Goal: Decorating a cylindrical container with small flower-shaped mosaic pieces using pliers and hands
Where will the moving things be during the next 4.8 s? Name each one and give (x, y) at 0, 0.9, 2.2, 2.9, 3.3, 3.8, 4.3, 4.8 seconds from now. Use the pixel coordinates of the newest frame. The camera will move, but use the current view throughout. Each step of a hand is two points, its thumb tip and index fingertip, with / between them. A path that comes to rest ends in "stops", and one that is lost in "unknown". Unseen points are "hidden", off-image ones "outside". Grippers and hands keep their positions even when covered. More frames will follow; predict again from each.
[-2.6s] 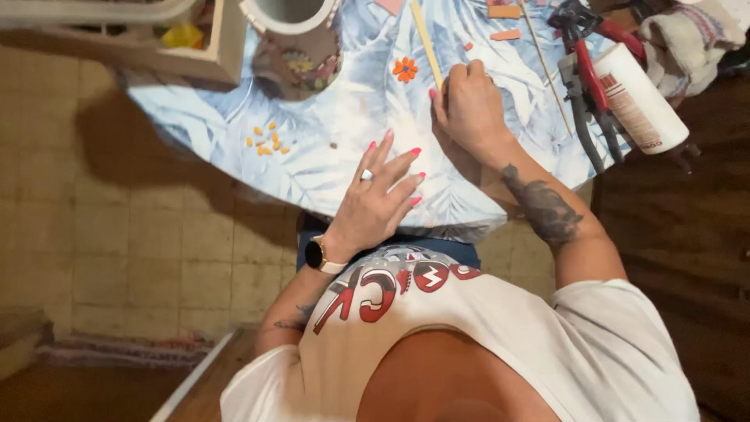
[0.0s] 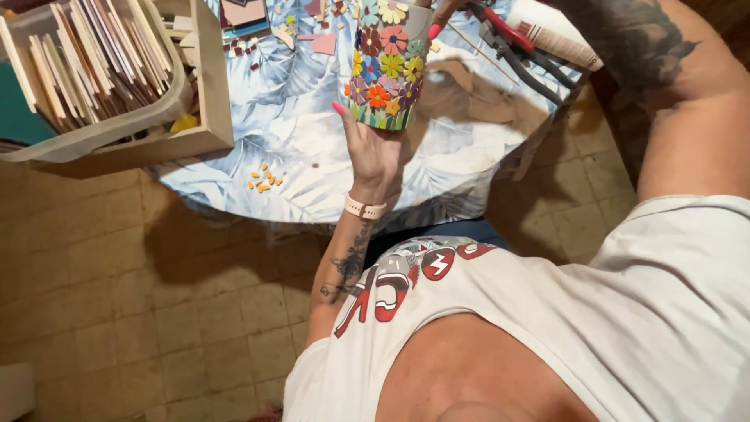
cylindrical container with flower mosaic: (384, 63) (363, 132) hidden (371, 147) stops
left hand: (332, 103)/(373, 73) (332, 176)/(389, 174) (383, 204)/(344, 160) (401, 193)/(337, 148) (401, 192)/(342, 144) (405, 188)/(346, 143) (392, 209)/(337, 148) (378, 206)/(333, 153)

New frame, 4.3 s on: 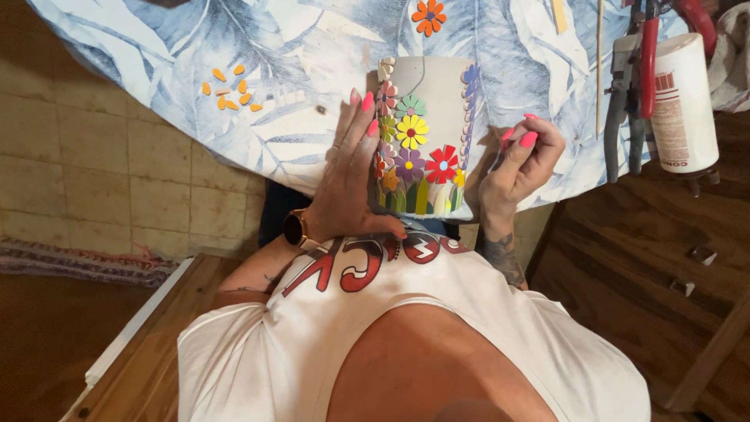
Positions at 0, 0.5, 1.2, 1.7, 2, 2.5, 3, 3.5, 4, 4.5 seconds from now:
left hand: (411, 246)/(381, 124) (399, 243)/(375, 137) (399, 242)/(382, 141) (398, 246)/(389, 144) (394, 248)/(399, 155) (398, 247)/(392, 151) (397, 249)/(393, 150) (397, 244)/(389, 149) (360, 220)/(350, 179) (318, 232)/(333, 188)
right hand: (532, 137)/(529, 123) (524, 134)/(524, 118) (514, 133)/(513, 121) (512, 132)/(511, 122) (511, 132)/(511, 122) (490, 169)/(495, 126) (479, 178)/(488, 127) (496, 164)/(493, 126) outside (535, 4)/outside

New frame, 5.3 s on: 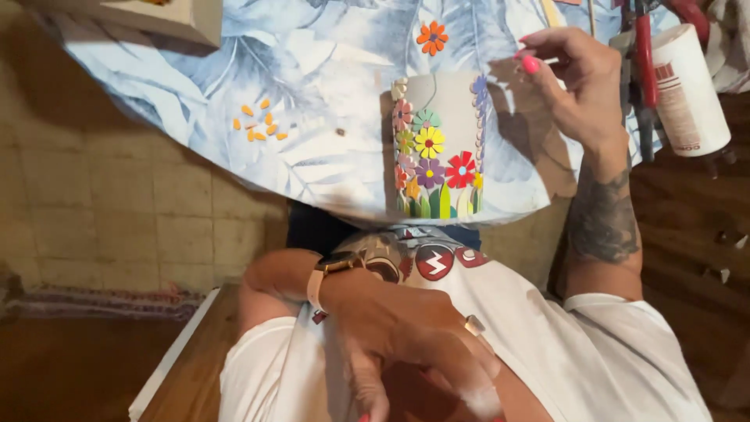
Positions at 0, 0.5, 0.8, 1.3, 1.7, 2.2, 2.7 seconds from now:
left hand: (350, 412)/(481, 390) (276, 260)/(365, 224) (281, 191)/(345, 185) (296, 236)/(311, 241) (378, 203)/(400, 197) (348, 236)/(365, 226) (322, 282)/(339, 268)
right hand: (526, 51)/(525, 39) (482, 9)/outside (488, 5)/outside (582, 165)/(561, 174) (452, 236)/(461, 255) (481, 221)/(469, 203) (503, 279)/(479, 264)

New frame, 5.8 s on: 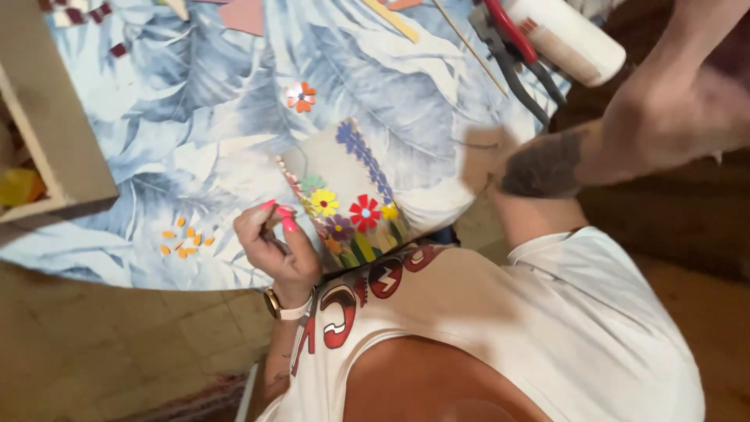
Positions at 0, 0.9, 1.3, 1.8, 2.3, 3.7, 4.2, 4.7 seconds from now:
red-handled mosaic nippers: (511, 26) hidden hidden (492, 45) (450, 101) (460, 118) (489, 91) (478, 101)
left hand: (281, 221)/(269, 206) (286, 223)/(274, 206) (286, 221)/(276, 205) (281, 220)/(270, 201) (294, 231)/(282, 215) (293, 225)/(285, 208) (291, 233)/(281, 215) (295, 237)/(287, 218)
right hand: outside outside outside (520, 81)/(517, 90) (446, 142)/(437, 99) (401, 141)/(420, 140) (432, 116)/(440, 122) (415, 127)/(429, 128)

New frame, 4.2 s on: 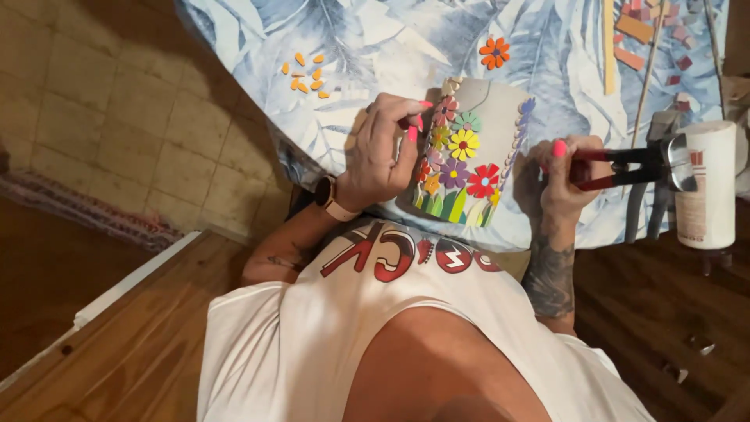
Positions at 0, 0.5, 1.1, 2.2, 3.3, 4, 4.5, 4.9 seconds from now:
red-handled mosaic nippers: (627, 166) (618, 165) (615, 154) (624, 133) (644, 129) (638, 130) (669, 35) (665, 15)
small dark red tile piece: (412, 121) (412, 124) hidden hidden (305, 78) outside hidden hidden
left hand: (416, 127)/(424, 105) (408, 134)/(423, 113) (406, 73)/(425, 54) outside (311, 77)/(300, 65) outside outside outside
right hand: (568, 147)/(566, 157) (551, 142)/(560, 153) (547, 139)/(557, 148) (558, 131)/(563, 135) (568, 128)/(573, 135) (569, 127)/(572, 133) (608, 60)/(609, 60) (598, 57)/(598, 67)

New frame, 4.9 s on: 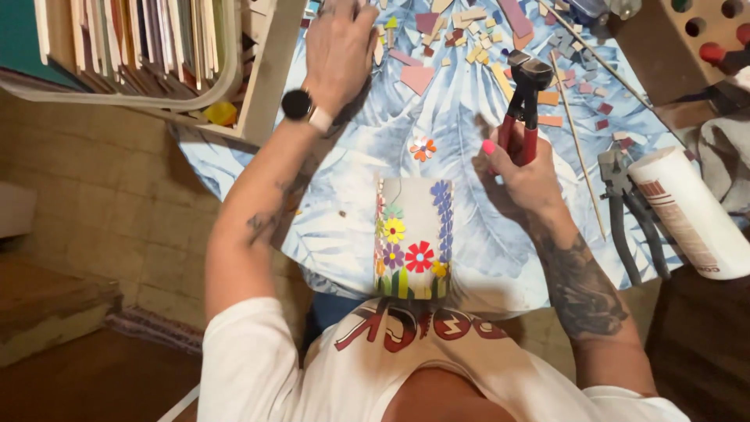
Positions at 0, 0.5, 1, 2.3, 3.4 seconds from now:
red-handled mosaic nippers: (523, 103) (520, 98) (520, 97) (685, 119) (674, 148)
left hand: (374, 30)/(370, 17) (369, 2)/(380, 10) (395, 41)/(417, 39) (423, 40)/(415, 37) (465, 61)/(453, 57)
right hand: (486, 143)/(492, 150) (486, 138)/(493, 146) (484, 135)/(491, 146) (607, 110)/(606, 119) (629, 118)/(627, 123)

